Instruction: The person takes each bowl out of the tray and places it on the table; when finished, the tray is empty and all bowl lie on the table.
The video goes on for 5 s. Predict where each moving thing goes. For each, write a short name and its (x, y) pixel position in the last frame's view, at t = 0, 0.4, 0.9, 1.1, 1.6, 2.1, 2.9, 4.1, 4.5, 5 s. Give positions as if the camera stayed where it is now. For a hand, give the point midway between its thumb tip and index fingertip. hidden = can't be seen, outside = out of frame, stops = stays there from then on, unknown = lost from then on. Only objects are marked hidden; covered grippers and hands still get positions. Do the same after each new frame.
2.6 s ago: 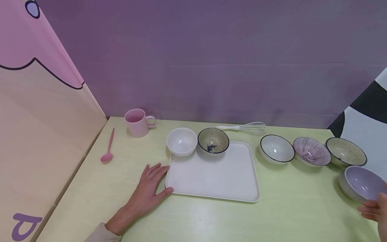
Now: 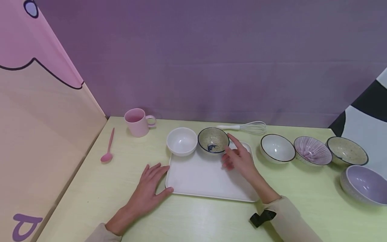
speckled beige bowl with blue motif: (213, 141) (213, 141) (213, 142) (215, 142) (218, 145) (225, 147) (246, 162) (287, 181) (300, 184) (314, 186)
right hand: (232, 139) (231, 139) (232, 138) (233, 138) (237, 142) (244, 145) (265, 158) (306, 178) (321, 183) (335, 186)

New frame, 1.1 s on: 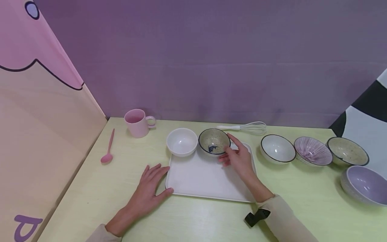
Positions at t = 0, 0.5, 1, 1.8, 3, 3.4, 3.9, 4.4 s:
speckled beige bowl with blue motif: (215, 143) (218, 146) (225, 148) (246, 162) (287, 182) (300, 185) (314, 187) (320, 187)
right hand: (233, 139) (237, 143) (245, 145) (265, 158) (306, 178) (321, 183) (336, 187) (342, 190)

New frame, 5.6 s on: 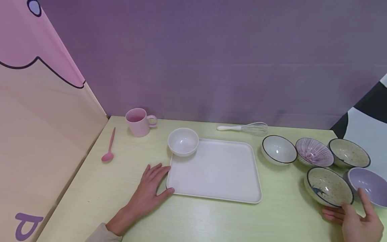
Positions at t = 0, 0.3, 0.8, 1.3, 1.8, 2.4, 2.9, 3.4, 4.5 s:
right hand: (355, 193) (357, 194) (359, 194) (361, 193) (360, 193) (324, 183) (286, 174) (252, 168) (219, 153)

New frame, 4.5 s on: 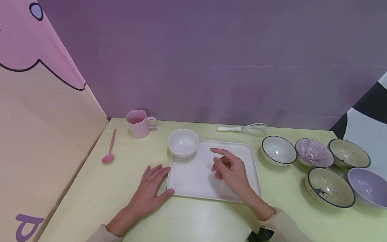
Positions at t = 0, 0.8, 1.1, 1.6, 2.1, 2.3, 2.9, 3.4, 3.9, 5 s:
plain white bowl: (183, 143) (183, 143) (183, 143) (183, 143) (183, 144) (183, 145) (193, 149) (205, 155) (223, 161) (260, 179)
right hand: (219, 154) (206, 139) (203, 139) (201, 138) (202, 140) (203, 141) (212, 143) (225, 149) (243, 156) (278, 173)

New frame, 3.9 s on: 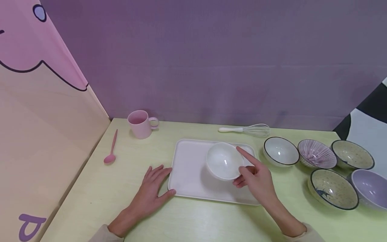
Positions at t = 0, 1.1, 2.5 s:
plain white bowl: (225, 161) (262, 180) hidden
right hand: (245, 157) (280, 174) unknown

